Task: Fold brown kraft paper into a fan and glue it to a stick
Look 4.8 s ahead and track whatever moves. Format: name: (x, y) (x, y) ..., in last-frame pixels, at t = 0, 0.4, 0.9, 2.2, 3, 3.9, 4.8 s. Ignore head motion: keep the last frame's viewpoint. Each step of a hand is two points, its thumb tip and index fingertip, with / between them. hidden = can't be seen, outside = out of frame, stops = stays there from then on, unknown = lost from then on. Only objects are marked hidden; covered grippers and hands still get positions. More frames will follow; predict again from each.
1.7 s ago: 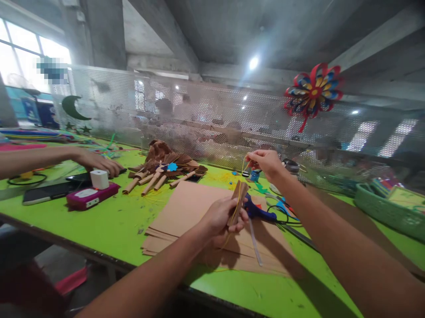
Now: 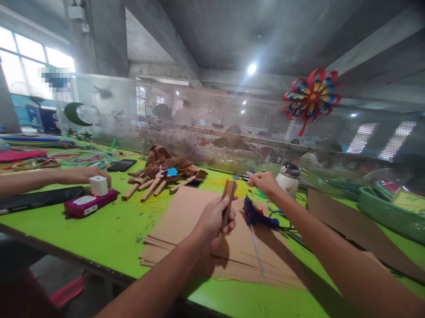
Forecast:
folded brown kraft paper fan: (228, 200) (239, 206) (244, 214) (231, 179) (226, 189) (225, 192) (235, 199)
thin yellow string: (230, 190) (228, 247) (233, 247) (227, 225) (223, 253) (223, 253) (222, 257)
blue hot glue gun: (254, 215) (254, 215) (254, 215) (254, 215) (254, 215) (269, 202) (282, 198)
left hand: (229, 197)/(237, 199) (247, 204)/(250, 209) (253, 210)/(252, 217) (232, 185)/(237, 187) (226, 190)/(232, 191) (226, 196)/(231, 198) (238, 200)/(242, 204)
right hand: (247, 173)/(251, 186) (245, 199)/(245, 208) (249, 203)/(252, 212) (260, 204)/(262, 206) (272, 190)/(263, 193) (267, 211)/(267, 207) (279, 200)/(272, 210)

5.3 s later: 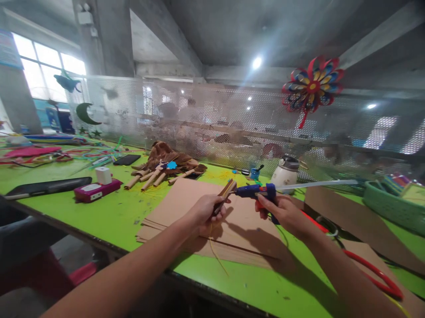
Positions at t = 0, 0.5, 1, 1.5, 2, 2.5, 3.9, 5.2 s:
right hand: (261, 197)/(258, 210) (260, 198)/(257, 211) (259, 197)/(259, 212) (263, 195)/(264, 211) (265, 193)/(267, 209) (263, 195)/(267, 211) (262, 195)/(269, 213) (259, 200)/(267, 217)

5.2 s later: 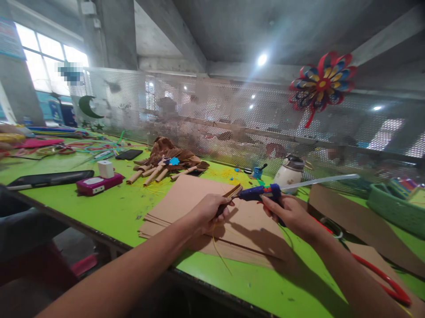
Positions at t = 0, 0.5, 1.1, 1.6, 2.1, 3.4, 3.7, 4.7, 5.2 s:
folded brown kraft paper fan: (227, 200) (227, 200) (227, 199) (227, 199) (228, 196) (242, 206) (242, 206) (236, 216) (236, 217)
thin yellow string: (214, 244) (214, 244) (214, 244) (214, 243) (214, 242) (223, 252) (221, 251) (218, 246) (219, 245)
blue hot glue gun: (264, 194) (267, 191) (264, 194) (265, 194) (284, 184) (266, 214) stops
left hand: (229, 200)/(234, 205) (229, 200)/(234, 204) (229, 200)/(234, 205) (229, 200)/(234, 205) (228, 199)/(234, 203) (246, 211)/(250, 217) (245, 214)/(249, 219) (248, 207)/(250, 216) (250, 212)/(249, 219)
right hand: (264, 199)/(271, 216) (267, 197)/(274, 212) (263, 198)/(272, 215) (263, 198)/(270, 215) (277, 187)/(278, 199) (253, 193)/(260, 182) (254, 196)/(260, 183) (248, 202)/(253, 185) (250, 198)/(252, 186)

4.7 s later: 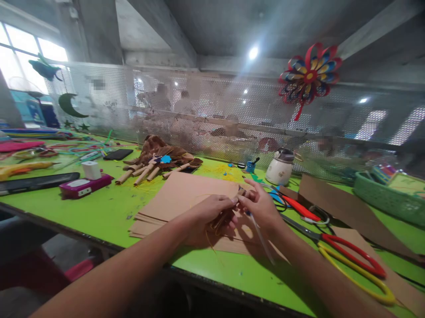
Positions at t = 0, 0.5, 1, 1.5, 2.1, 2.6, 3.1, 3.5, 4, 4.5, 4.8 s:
thin yellow string: (210, 240) (210, 240) (210, 239) (215, 234) (211, 240) (211, 241) (210, 237) (215, 233) (234, 214) (241, 205) (242, 205)
left hand: (238, 201)/(241, 209) (239, 206)/(239, 212) (240, 207)/(239, 211) (240, 205)/(238, 212) (237, 206)/(240, 212) (236, 209)/(239, 213) (240, 205)/(241, 212) (237, 203)/(238, 214) (235, 209)/(240, 219) (238, 209)/(237, 220) (239, 211)/(237, 223)
right hand: (237, 196)/(244, 179) (239, 192)/(242, 180) (240, 192)/(243, 181) (236, 196)/(241, 179) (235, 197)/(241, 180) (241, 192)/(242, 178) (239, 192)/(241, 179) (249, 195)/(240, 190) (255, 202)/(253, 203) (253, 195)/(254, 200) (255, 194)/(257, 199)

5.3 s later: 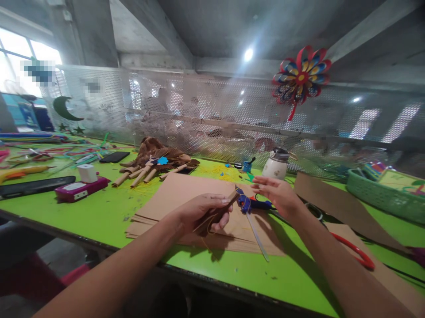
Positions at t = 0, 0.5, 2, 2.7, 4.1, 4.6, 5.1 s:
folded brown kraft paper fan: (220, 210) (219, 210) (216, 210) (225, 214) (225, 220) (220, 210) (209, 195)
thin yellow string: (216, 221) (229, 207) (225, 209) (209, 244) (233, 216) (208, 242) (210, 227)
left hand: (228, 201)/(231, 212) (227, 200)/(234, 210) (226, 203)/(229, 211) (234, 211)/(235, 218) (234, 217)/(233, 222) (228, 201)/(231, 208) (212, 181)/(221, 185)
right hand: (257, 186)/(254, 181) (248, 198)/(248, 206) (256, 198)/(262, 208) (255, 182)/(262, 189) (270, 178)/(283, 185) (282, 174)/(282, 178) (264, 184)/(265, 187)

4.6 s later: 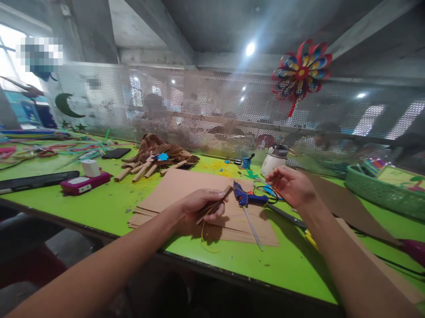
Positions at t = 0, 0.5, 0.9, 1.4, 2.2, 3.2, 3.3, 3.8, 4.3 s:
folded brown kraft paper fan: (216, 202) (206, 188) (202, 186) (203, 183) (205, 184) (216, 186) (218, 187) (224, 182) (215, 176)
thin yellow string: (205, 231) (207, 219) (203, 218) (204, 216) (205, 215) (211, 231) (218, 228) (225, 228) (217, 214)
left hand: (224, 194)/(227, 201) (210, 175)/(218, 179) (205, 173)/(211, 175) (204, 172)/(209, 173) (204, 172)/(206, 173) (215, 174)/(219, 174) (219, 178)/(223, 176) (227, 186)/(232, 188) (214, 175)/(219, 174)
right hand: (277, 168)/(277, 173) (260, 179)/(261, 181) (258, 181)/(259, 179) (225, 200)/(222, 202) (209, 234)/(210, 243) (224, 196)/(224, 204) (220, 196)/(220, 206) (223, 194)/(225, 203) (210, 227)/(207, 226)

